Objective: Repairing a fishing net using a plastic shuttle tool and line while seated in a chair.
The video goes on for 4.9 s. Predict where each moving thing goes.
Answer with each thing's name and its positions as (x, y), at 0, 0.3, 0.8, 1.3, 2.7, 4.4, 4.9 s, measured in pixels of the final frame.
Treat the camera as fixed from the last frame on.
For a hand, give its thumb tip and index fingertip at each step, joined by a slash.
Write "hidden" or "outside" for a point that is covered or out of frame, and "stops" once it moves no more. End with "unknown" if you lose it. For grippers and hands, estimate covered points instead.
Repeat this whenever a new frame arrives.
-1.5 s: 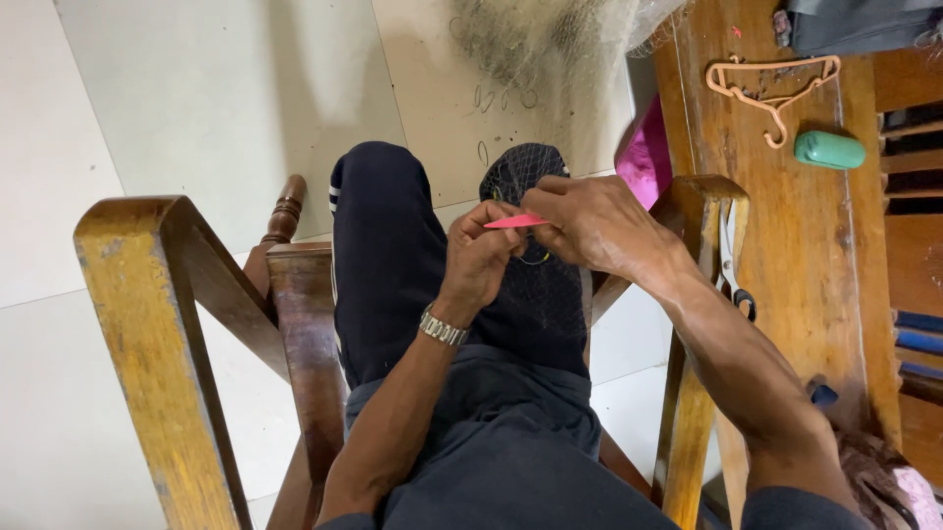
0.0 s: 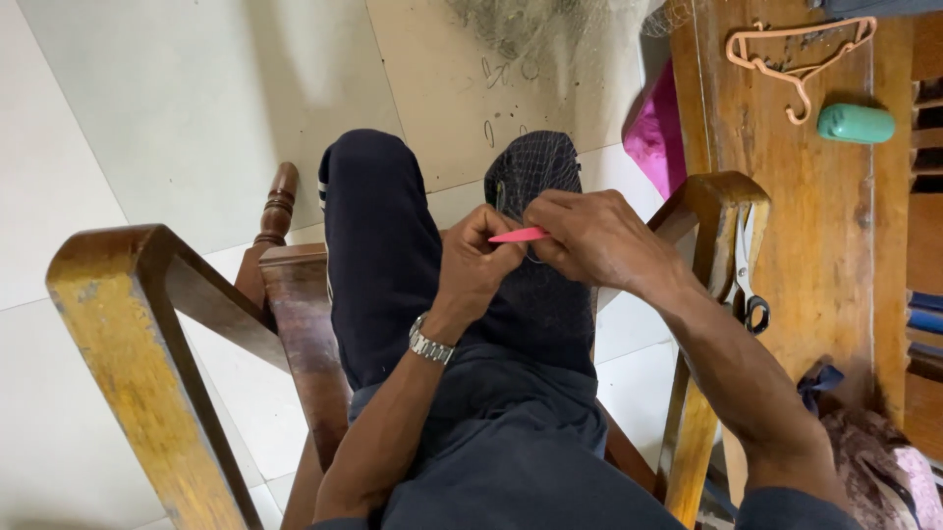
pink plastic netting shuttle: (525, 234) (542, 257) (504, 476) (419, 496) (555, 288) outside outside
fine mesh fishing net with rings: (536, 184) (536, 206) (545, 226) (547, 233) (541, 234) (552, 255) (546, 254)
left hand: (526, 241)/(508, 246) (528, 273)/(511, 275) (541, 273)/(513, 266) (527, 281)/(506, 281) (544, 296)/(515, 281) (529, 312)/(515, 314) (525, 300)/(505, 297)
right hand: (537, 239)/(542, 239) (534, 262)/(537, 260) (533, 457)/(502, 449) (445, 491)/(415, 465) (564, 290)/(567, 283) outside outside

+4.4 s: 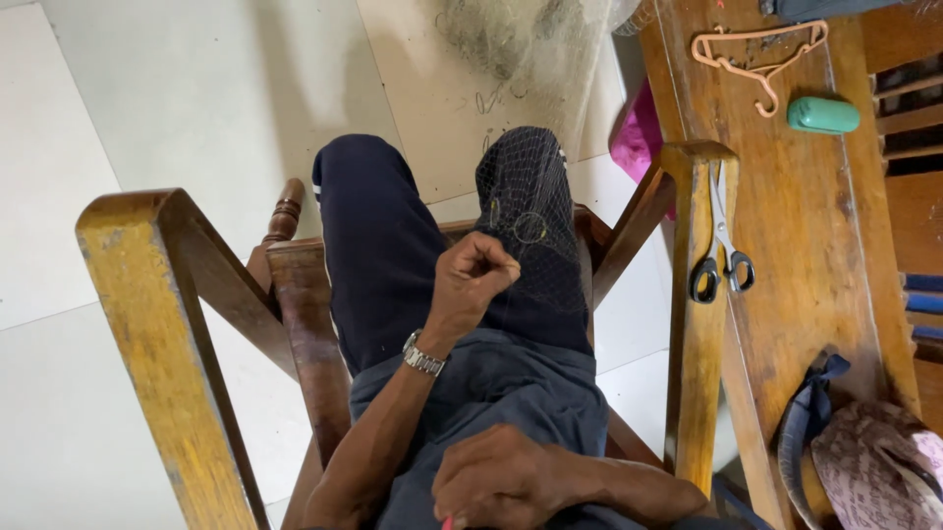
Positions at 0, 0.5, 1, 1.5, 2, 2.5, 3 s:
pink plastic netting shuttle: (449, 523) (809, 410) (585, 405) (569, 411) (566, 409) (522, 395) (505, 384)
fine mesh fishing net with rings: (533, 209) (529, 213) (544, 205) (556, 196) (549, 203) stops
left hand: (516, 267)/(502, 267) (513, 260)/(493, 255) (538, 266)/(523, 259) (559, 216)/(569, 247) (518, 220)/(521, 236) (513, 224)/(509, 244) (509, 240)/(501, 239)
right hand: (459, 519)/(445, 513) (869, 417)/(843, 431) (578, 420)/(562, 423) (564, 416)/(549, 424) (561, 410)/(547, 419) (524, 398)/(511, 404) (508, 389)/(499, 391)

